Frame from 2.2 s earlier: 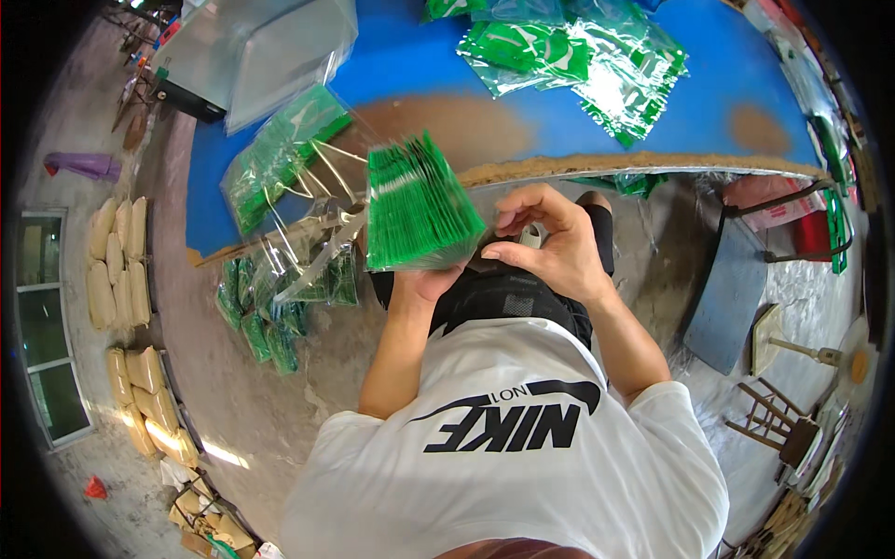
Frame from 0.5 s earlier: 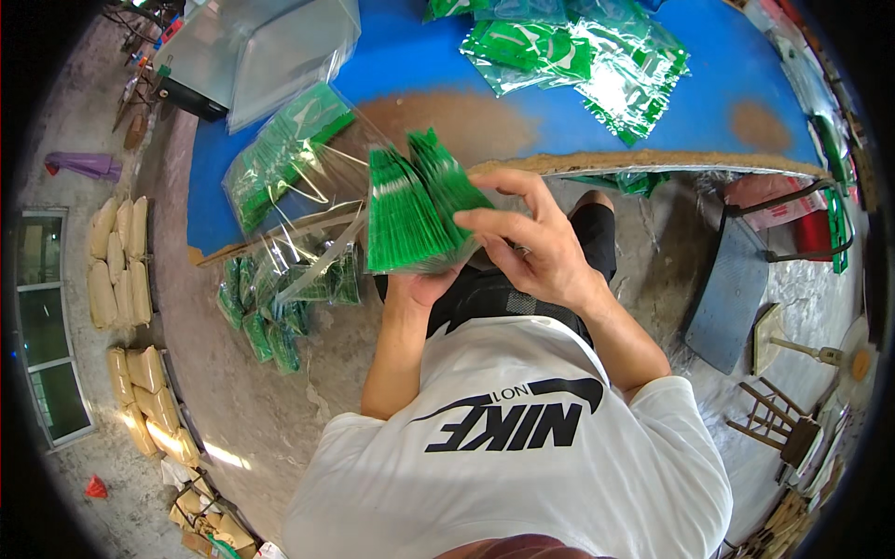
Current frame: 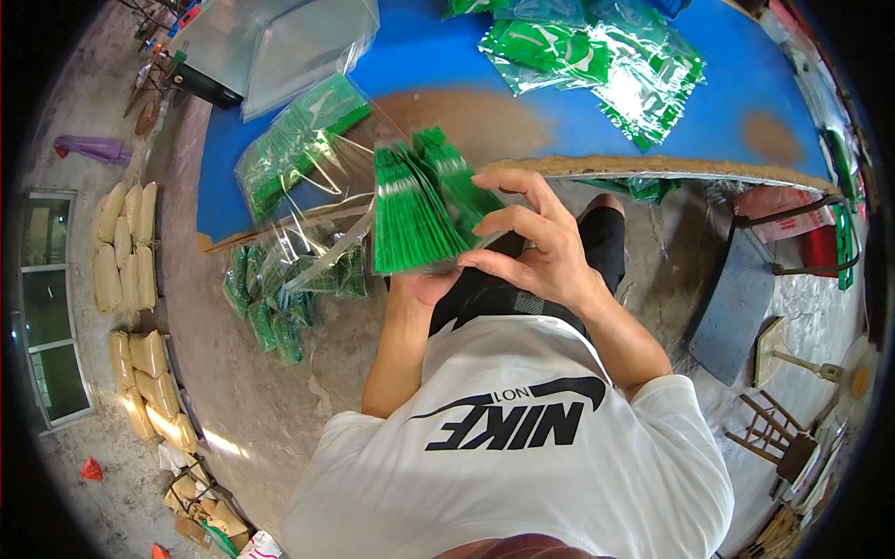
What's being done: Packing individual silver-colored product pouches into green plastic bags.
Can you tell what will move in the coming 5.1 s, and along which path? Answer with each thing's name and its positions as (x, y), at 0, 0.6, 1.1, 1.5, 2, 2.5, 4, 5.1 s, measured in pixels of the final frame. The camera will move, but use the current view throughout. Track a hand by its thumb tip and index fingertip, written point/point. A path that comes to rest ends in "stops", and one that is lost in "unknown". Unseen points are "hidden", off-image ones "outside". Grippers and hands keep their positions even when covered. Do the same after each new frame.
stack of green-topped pouches: (428, 204) (436, 205) (440, 205) (443, 202) (447, 201) (443, 201) (406, 196) (475, 100)
left hand: (406, 203)/(440, 189) (409, 203)/(445, 186) (409, 207)/(445, 189) (414, 206)/(447, 190) (419, 203)/(449, 186) (399, 205)/(445, 186) (374, 201)/(410, 174) (485, 133)/(430, 74)
right hand: (474, 255)/(486, 230) (493, 250)/(468, 241) (475, 258)/(487, 238) (490, 260)/(465, 247) (470, 259)/(479, 241) (471, 264)/(465, 248) (520, 33)/(526, 44) (482, 145)/(523, 52)

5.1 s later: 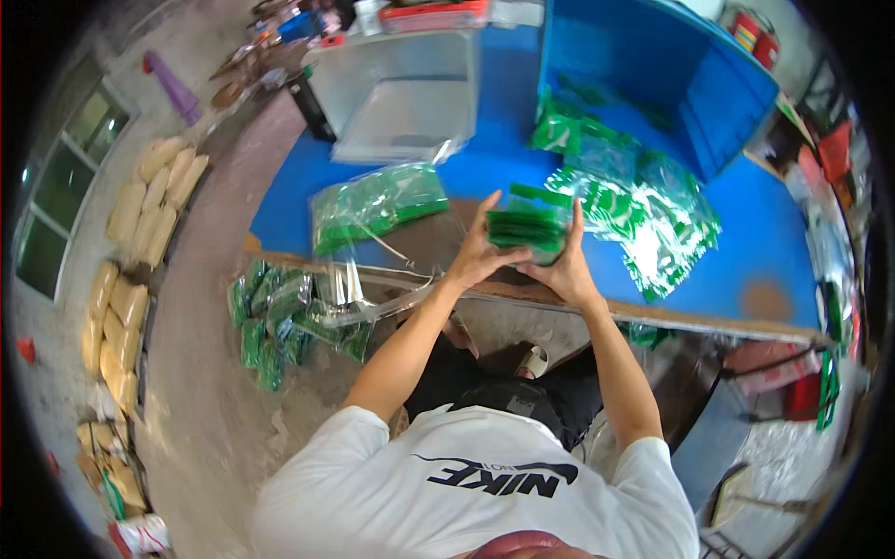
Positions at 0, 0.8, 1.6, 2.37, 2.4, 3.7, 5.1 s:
stack of green-topped pouches: (529, 226) (509, 221) (508, 272) (515, 315) (514, 314) (436, 210) (422, 220)
large clear plastic packing bag: (382, 235) (382, 235) (382, 235) (382, 235) (382, 235) (428, 228) (454, 238)
left hand: (529, 256)/(500, 193) (512, 256)/(500, 199) (512, 313)/(514, 257) (508, 322)/(493, 277) (506, 321)/(491, 277) (506, 237)/(498, 223) (400, 248)/(398, 196)
right hand: (522, 265)/(577, 197) (508, 268)/(540, 202) (526, 313)/(543, 254) (522, 342)/(566, 270) (521, 339)/(566, 267) (454, 215)/(441, 202) (423, 256)/(447, 217)

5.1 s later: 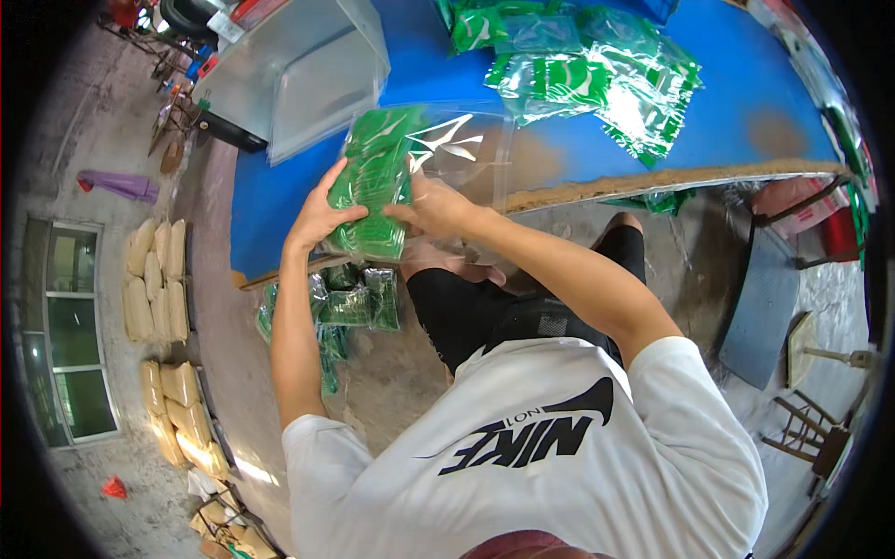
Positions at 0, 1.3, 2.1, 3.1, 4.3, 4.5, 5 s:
stack of green-topped pouches: (378, 175) (315, 162) stops
large clear plastic packing bag: (417, 179) (319, 213) stops
stack of green and silver pouches: hidden (478, 218) (458, 222) (473, 216) (487, 211) (484, 215) (452, 227)
left hand: (368, 211)/(348, 161) (496, 243)/(492, 228) (466, 235)/(473, 226) (479, 242)/(479, 221) (502, 236)/(507, 221) (490, 237)/(491, 221) (459, 254)/(456, 232)
right hand: (392, 210)/(403, 160) (513, 231)/(511, 228) (519, 233)/(500, 209) (518, 192)/(512, 184) (543, 230)/(534, 203) (567, 183)/(567, 154) (496, 201)/(507, 202)

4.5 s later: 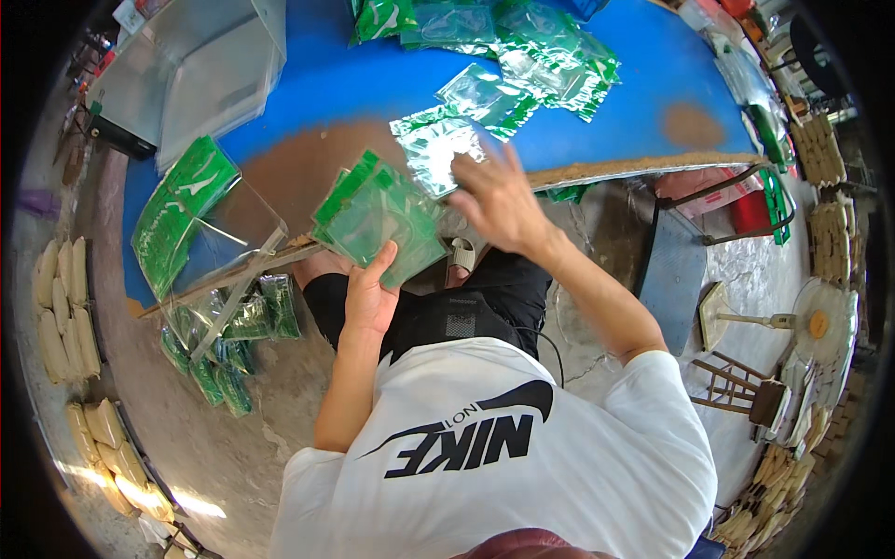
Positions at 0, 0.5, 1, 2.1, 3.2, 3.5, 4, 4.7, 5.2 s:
stack of green and silver pouches: (379, 219) (345, 235) (366, 233) (341, 243) (333, 237) (346, 247) (368, 221) (345, 236) (359, 241)
left hand: (386, 243)/(386, 225) (356, 264)/(350, 240) (368, 270)/(368, 244) (340, 280)/(349, 256) (342, 273)/(340, 250) (355, 293)/(353, 263) (375, 266)/(372, 244) (357, 279)/(354, 249) (358, 284)/(356, 251)
right hand: (469, 181)/(468, 150) (391, 206)/(403, 204) (477, 160)/(486, 139) (466, 17)/outside (396, 215)/(376, 201) (408, 170)/(416, 144) (500, 77)/(514, 46) (410, 236)/(389, 207) (428, 189)/(415, 160)

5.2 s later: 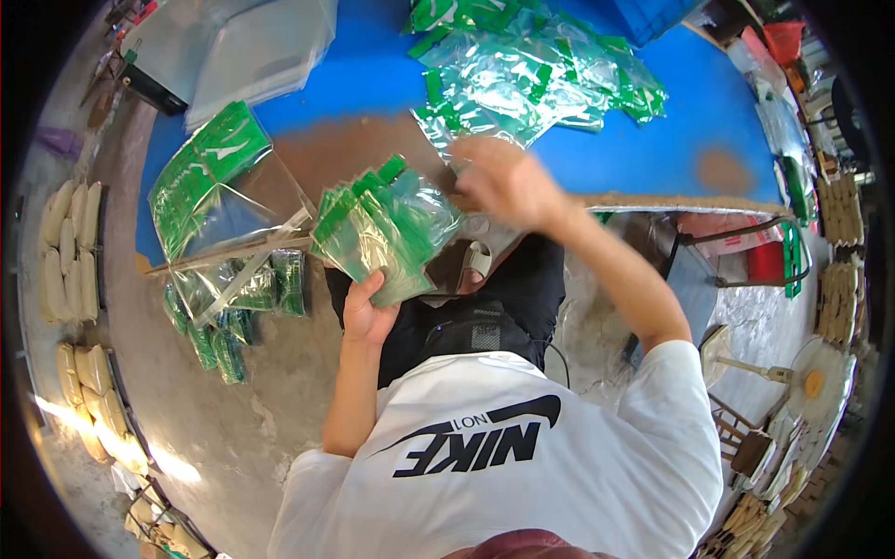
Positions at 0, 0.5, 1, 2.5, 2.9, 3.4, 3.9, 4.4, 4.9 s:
stack of green and silver pouches: (383, 232) (384, 239) (377, 246) (363, 230) (374, 232) (377, 250) (374, 221) (392, 238) (399, 219)
left hand: (376, 275)/(378, 242) (386, 286)/(389, 247) (372, 290)/(380, 251) (357, 280)/(357, 247) (373, 286)/(373, 250) (383, 299)/(381, 262) (364, 274)/(376, 234) (375, 289)/(383, 252) (401, 259)/(402, 228)
right hand: (463, 192)/(453, 161) (437, 239)/(419, 212) (457, 128)/(475, 96) (433, 170)/(425, 181) (461, 185)/(462, 154) (361, 182)/(356, 181) (456, 165)/(450, 137) (531, 134)/(558, 109) (443, 200)/(459, 173)

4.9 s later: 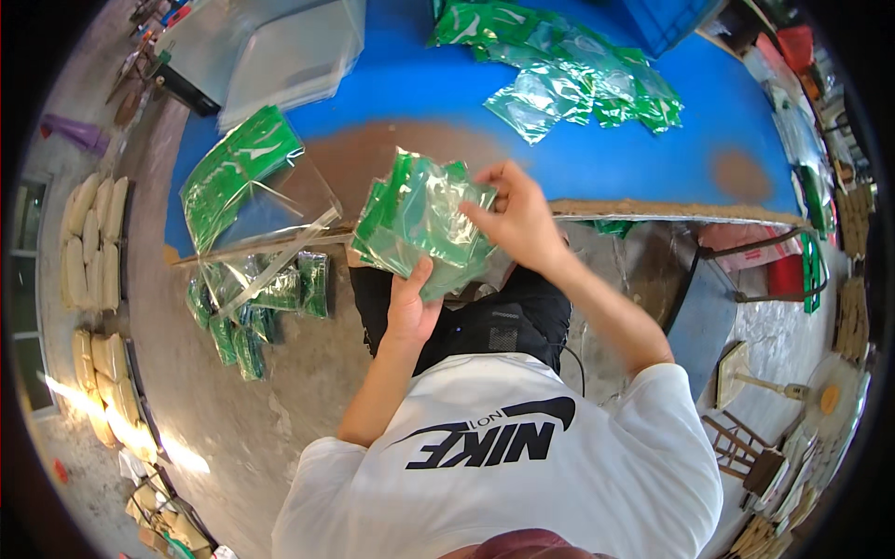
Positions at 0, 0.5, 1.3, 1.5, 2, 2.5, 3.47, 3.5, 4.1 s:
stack of green and silver pouches: (422, 224) (386, 245) (394, 242) (374, 181) (412, 134) (418, 125) (434, 143) (438, 141) (436, 151)
left hand: (423, 262)/(425, 233) (374, 290)/(380, 253) (401, 285)/(397, 253) (411, 244)/(386, 199) (434, 179)/(394, 109) (423, 171)/(394, 130) (436, 185)/(392, 114) (436, 182)/(397, 115) (437, 186)/(404, 129)
right hand: (464, 207)/(479, 182) (461, 200)/(474, 177) (403, 245)/(431, 168) (432, 232)/(465, 108) (422, 183)/(440, 116) (429, 140)/(441, 117) (454, 140)/(457, 94) (461, 124)/(460, 83) (383, 151)/(387, 114)

